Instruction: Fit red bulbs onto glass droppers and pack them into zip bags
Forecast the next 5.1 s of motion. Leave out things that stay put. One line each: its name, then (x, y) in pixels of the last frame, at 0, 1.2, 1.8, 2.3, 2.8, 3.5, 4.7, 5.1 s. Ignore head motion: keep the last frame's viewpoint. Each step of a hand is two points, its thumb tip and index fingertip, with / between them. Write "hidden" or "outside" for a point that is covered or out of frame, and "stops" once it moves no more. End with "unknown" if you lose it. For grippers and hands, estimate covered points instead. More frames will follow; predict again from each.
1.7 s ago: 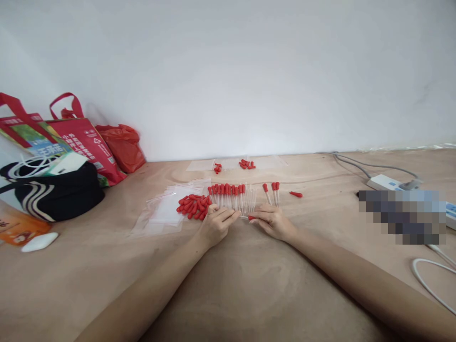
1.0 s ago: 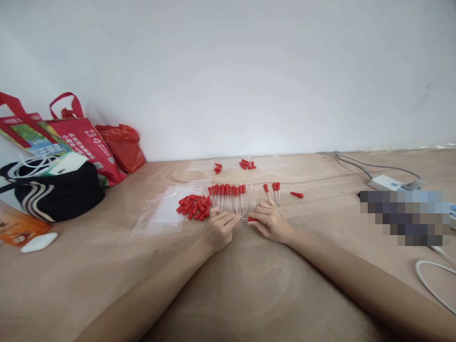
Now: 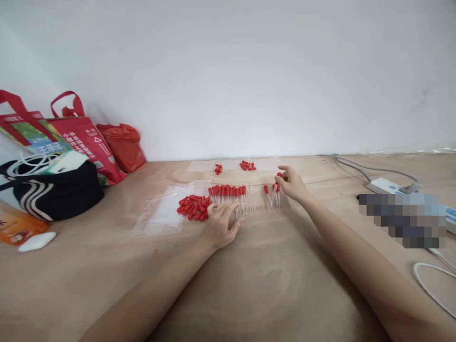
red rubber bulb: (279, 176) (278, 187) stops
red rubber bulb: hidden (297, 194) (280, 199) (256, 211) (253, 218) stops
glass dropper tube: hidden hidden (247, 204) (241, 214) (243, 218) stops
left hand: (240, 218)/(240, 207) (260, 200)/(257, 196) (246, 205)/(246, 208) (228, 214)/(236, 213) (230, 216)/(239, 216) (230, 219)/(241, 218) (235, 219)/(241, 217) (238, 221)/(237, 224)
right hand: (276, 177)/(275, 169) (294, 197)/(294, 195) (284, 204)/(275, 200) (257, 215)/(251, 212) (254, 221)/(247, 217) (253, 224)/(247, 221) stops

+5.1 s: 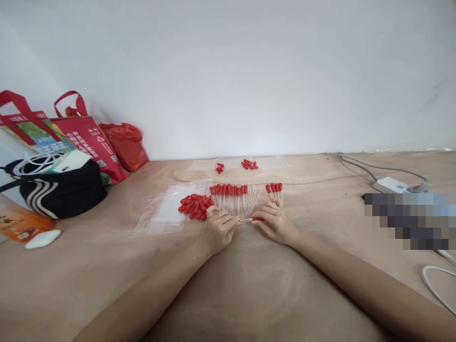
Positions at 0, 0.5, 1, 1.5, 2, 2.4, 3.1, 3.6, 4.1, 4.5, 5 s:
red rubber bulb: (257, 219) (255, 222) (257, 202) (289, 182) (285, 185) stops
glass dropper tube: (246, 219) (245, 223) (247, 212) (288, 197) stops
red rubber bulb: hidden hidden hidden hidden hidden hidden (208, 202) (212, 201) (237, 217) (238, 218) (239, 221)
glass dropper tube: hidden hidden hidden hidden hidden hidden hidden (261, 195) (251, 218) (250, 217) (249, 221)
left hand: (239, 221)/(239, 224) (241, 223)/(240, 226) (241, 218)/(242, 213) (218, 206)/(215, 200) (218, 206)/(215, 201) (218, 206)/(214, 201) (210, 205)/(208, 201) (214, 203)/(215, 202) (239, 219)/(240, 218) (240, 220)/(241, 219) (241, 221)/(242, 222)
right hand: (254, 223)/(252, 220) (252, 225)/(251, 224) (254, 204)/(256, 197) (287, 186)/(286, 178) (283, 187)/(285, 181) (269, 192)/(272, 196) (258, 198)/(262, 198) (262, 194)/(263, 194) (258, 222)/(254, 220) (256, 222)/(252, 220) (256, 223)/(247, 219)

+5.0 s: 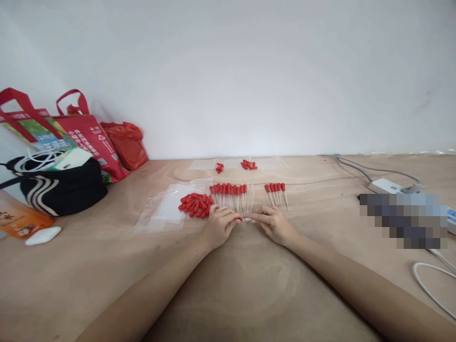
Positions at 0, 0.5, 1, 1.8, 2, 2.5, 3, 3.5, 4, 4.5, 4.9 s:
red rubber bulb: (238, 219) (237, 218) (238, 219) (239, 223) (239, 225) (237, 226) (260, 184) stops
glass dropper tube: (247, 219) (246, 218) (246, 220) (247, 223) (247, 225) (246, 226) (263, 195) hidden hidden hidden (265, 198)
red rubber bulb: hidden hidden hidden hidden hidden hidden hidden hidden (207, 203) (209, 203) (237, 217)
glass dropper tube: hidden hidden hidden hidden hidden hidden hidden hidden (251, 192) (262, 200) (250, 216)
left hand: (240, 220)/(241, 220) (238, 218)/(239, 219) (239, 220)/(239, 221) (241, 225)/(240, 227) (242, 226)/(241, 228) (240, 226)/(239, 227) (219, 209)/(213, 201) (212, 204)/(206, 202) (210, 208)/(204, 210) (211, 208)/(209, 210) (236, 221)/(242, 217)
right hand: (254, 221)/(246, 217) (255, 221)/(250, 221) (254, 222)/(250, 224) (250, 225)/(250, 231) (249, 225)/(249, 231) (249, 228)/(248, 228) (266, 192)/(266, 187) (252, 196)/(258, 199) (251, 198)/(255, 202) (266, 201)/(267, 204) (258, 218)/(257, 220)

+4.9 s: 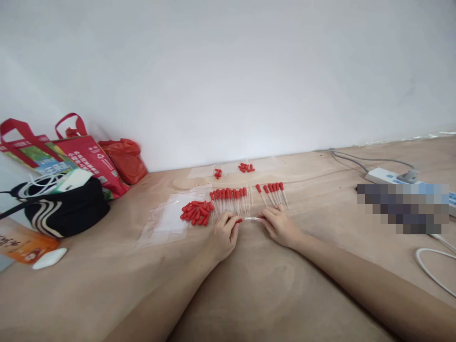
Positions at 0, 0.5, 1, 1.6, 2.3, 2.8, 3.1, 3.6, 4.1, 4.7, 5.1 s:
red rubber bulb: (239, 220) (238, 223) (240, 228) (241, 229) (264, 189) stops
glass dropper tube: (252, 219) (249, 223) (251, 226) (250, 228) (268, 198) hidden hidden hidden (267, 200) stops
red rubber bulb: hidden hidden hidden hidden hidden hidden hidden (209, 209) (237, 207) (235, 216) (237, 220)
glass dropper tube: hidden hidden hidden hidden hidden hidden (250, 193) (253, 190) (258, 211) (252, 214) (249, 219)
left hand: (238, 224)/(243, 220) (240, 225)/(242, 226) (243, 228)/(244, 231) (244, 229)/(245, 233) (217, 212)/(212, 206) (212, 212)/(209, 207) (211, 210)/(208, 208) (210, 207)/(210, 206) (231, 216)/(234, 210) (238, 218)/(235, 211) (239, 221)/(243, 217)
right hand: (260, 220)/(259, 222) (257, 224)/(256, 227) (257, 225)/(258, 230) (252, 226)/(252, 232) (268, 193)/(269, 193) (261, 194)/(263, 196) (254, 197)/(257, 198) (257, 195)/(259, 195) (273, 214)/(263, 212) (262, 218)/(261, 221) (260, 221)/(257, 223)

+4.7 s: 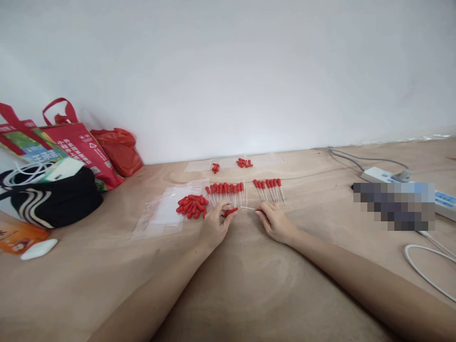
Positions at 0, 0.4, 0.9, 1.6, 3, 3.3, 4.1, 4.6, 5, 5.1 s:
red rubber bulb: (231, 211) (234, 214) (236, 218) (236, 222) (264, 180) stops
glass dropper tube: (249, 209) (245, 214) (246, 217) (246, 221) (266, 191) hidden hidden (268, 193) stops
red rubber bulb: hidden hidden hidden hidden hidden (203, 203) (214, 200) (235, 213) stops
glass dropper tube: hidden hidden hidden hidden hidden (245, 195) (256, 198) (250, 209) (247, 211) (247, 212)
left hand: (234, 213)/(231, 206) (235, 215)/(239, 212) (238, 219)/(239, 220) (240, 224)/(241, 226) (211, 207)/(205, 203) (211, 207)/(204, 203) (213, 204)/(213, 201) (238, 217)/(231, 217) (240, 216)/(241, 212) (240, 216)/(242, 212)
right hand: (258, 213)/(256, 217) (256, 216)/(253, 218) (256, 216)/(253, 218) (253, 221)/(252, 226) (262, 190)/(263, 190) (248, 195)/(251, 197) (262, 201)/(261, 202) (261, 213)/(252, 210) (258, 216)/(250, 213) (258, 216)/(249, 213)

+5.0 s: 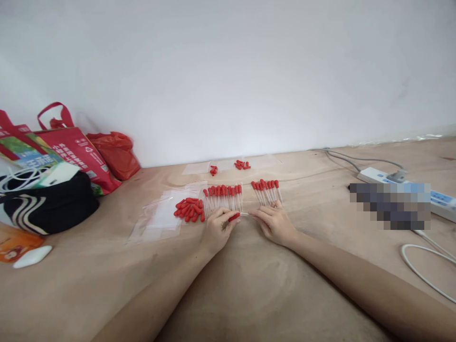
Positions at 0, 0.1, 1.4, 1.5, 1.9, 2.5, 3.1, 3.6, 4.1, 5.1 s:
red rubber bulb: (234, 218) (234, 218) (239, 228) (239, 227) (255, 181) (265, 181) hidden hidden hidden hidden
glass dropper tube: (246, 214) (246, 215) (246, 226) (246, 226) (263, 190) hidden hidden hidden hidden hidden
red rubber bulb: hidden hidden hidden hidden hidden hidden (199, 208) (197, 210) (220, 212) (225, 218)
glass dropper with red bulb: hidden hidden (240, 193) (240, 193) (240, 193) (240, 193) (241, 191) (242, 187) (254, 188) hidden
left hand: (238, 219)/(240, 214) (238, 219)/(240, 214) (242, 228)/(242, 228) (240, 226)/(241, 226) (226, 214)/(224, 203) (224, 215)/(221, 206) (204, 211)/(199, 210) (199, 209)/(198, 207) (218, 215)/(220, 208) (226, 219)/(229, 216)
right hand: (257, 218)/(249, 215) (257, 219)/(248, 216) (250, 226)/(246, 230) (249, 226)/(245, 229) (266, 195)/(262, 194) (262, 189)/(264, 190) (243, 192)/(246, 187) (247, 193)/(246, 194) (255, 189)/(257, 188) (245, 189)/(245, 187)

